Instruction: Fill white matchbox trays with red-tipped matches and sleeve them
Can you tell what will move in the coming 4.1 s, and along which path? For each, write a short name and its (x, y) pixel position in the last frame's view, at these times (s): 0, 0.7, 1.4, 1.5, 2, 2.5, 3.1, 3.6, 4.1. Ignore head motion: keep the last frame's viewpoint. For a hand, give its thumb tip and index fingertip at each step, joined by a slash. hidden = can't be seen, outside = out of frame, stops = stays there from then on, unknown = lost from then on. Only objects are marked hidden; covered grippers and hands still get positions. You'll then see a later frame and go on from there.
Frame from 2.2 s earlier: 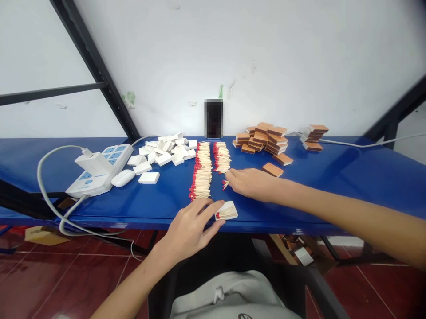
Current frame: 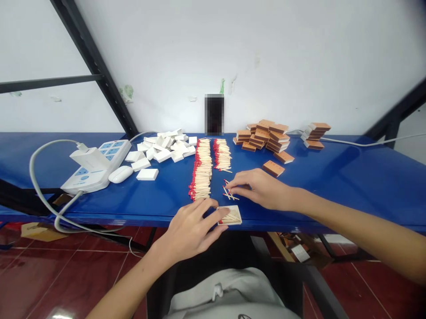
small bunch of red-tipped matches: (230, 191) (228, 189) (232, 187) (232, 186) (231, 186) (234, 184) (232, 186) (227, 206) (226, 207)
left hand: (223, 225)/(228, 213) (224, 225)/(227, 210) (224, 225)/(227, 205) (225, 225)/(227, 206) (225, 225)/(226, 206) (225, 225)/(227, 206) (224, 220)/(223, 196) (224, 222)/(222, 208) (223, 221)/(225, 212)
right hand: (231, 191)/(226, 193) (225, 187)/(232, 193) (234, 184)/(239, 189) (233, 185)/(238, 190) (233, 190)/(243, 194) (230, 182)/(239, 186) (239, 192)/(242, 193) (231, 209)/(231, 210) (232, 214)/(238, 214)

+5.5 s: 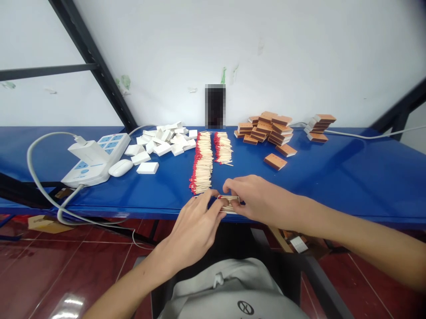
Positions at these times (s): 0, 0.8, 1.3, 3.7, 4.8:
left hand: (219, 213)/(227, 207) (220, 213)/(226, 210) (221, 214)/(226, 210) (223, 199)/(225, 201) (232, 203)/(242, 195)
right hand: (233, 201)/(233, 202) (232, 202)/(230, 204) (233, 203)/(230, 201) (258, 260)/(251, 255) (233, 207)/(225, 192)

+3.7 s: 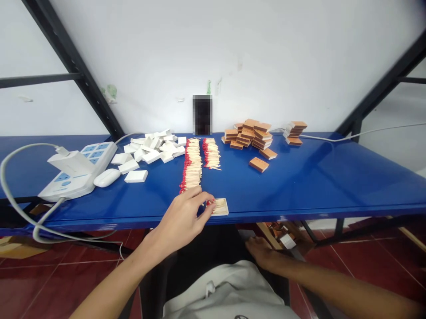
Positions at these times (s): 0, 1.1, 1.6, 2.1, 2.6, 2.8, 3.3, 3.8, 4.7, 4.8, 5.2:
left hand: (211, 203)/(214, 205) (220, 206)/(229, 198) (214, 211)/(214, 200) (210, 209)/(214, 199) (214, 214)/(216, 201) stops
right hand: (249, 261)/(243, 257) (222, 210)/(213, 196) (224, 211)/(217, 206) (224, 219)/(216, 205) (218, 170)/(218, 169) (217, 168)/(219, 171) (215, 167)/(216, 170) (215, 168)/(218, 173) (217, 174)/(220, 179) stops

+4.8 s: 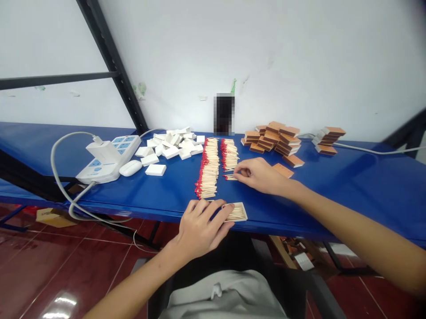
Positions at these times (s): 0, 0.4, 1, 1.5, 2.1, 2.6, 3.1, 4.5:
right hand: (236, 175)/(238, 180) (235, 177)/(237, 182) (231, 171)/(234, 172) (230, 171)/(231, 172) (230, 170)/(230, 172) (236, 177)/(236, 181) (232, 168)/(233, 172) (231, 165)/(233, 170)

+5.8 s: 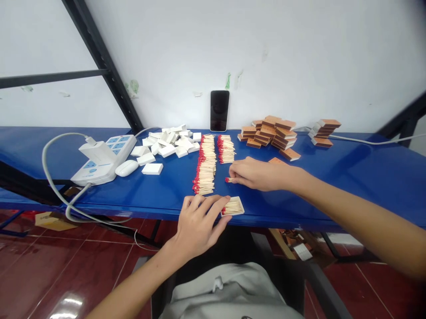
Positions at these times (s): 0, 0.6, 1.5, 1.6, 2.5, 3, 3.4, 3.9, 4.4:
small bunch of red-tipped matches: (231, 180) (232, 178) (230, 201) (230, 200) (232, 203) (233, 203) (232, 204) hidden hidden
left hand: (227, 214)/(229, 200) (225, 209)/(224, 192) (226, 211)/(226, 203) (225, 211)/(227, 202) (225, 211)/(224, 201) (226, 212)/(226, 200) (226, 214)/(226, 209) (226, 212)/(227, 204) (226, 213)/(228, 204)
right hand: (230, 181)/(237, 183) (233, 180)/(237, 183) (233, 204)/(234, 204) (232, 203)/(235, 201) (237, 200)/(240, 203) (238, 205)/(239, 205) (236, 205)/(240, 206) (236, 173)/(237, 173) (232, 162)/(231, 165)

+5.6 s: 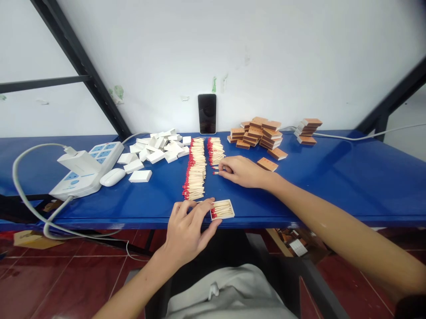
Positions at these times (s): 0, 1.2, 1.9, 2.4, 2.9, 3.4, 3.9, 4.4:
small bunch of red-tipped matches: (218, 173) (220, 173) (220, 173) (220, 173) (219, 172) (219, 175) (227, 183) (222, 206)
right hand: (221, 172)/(223, 174) (222, 166)/(223, 170) (220, 164)/(220, 167) (220, 165)/(220, 170) (220, 174)/(218, 175) (224, 174)/(223, 177) (234, 184)/(232, 187) (232, 208)/(231, 212)

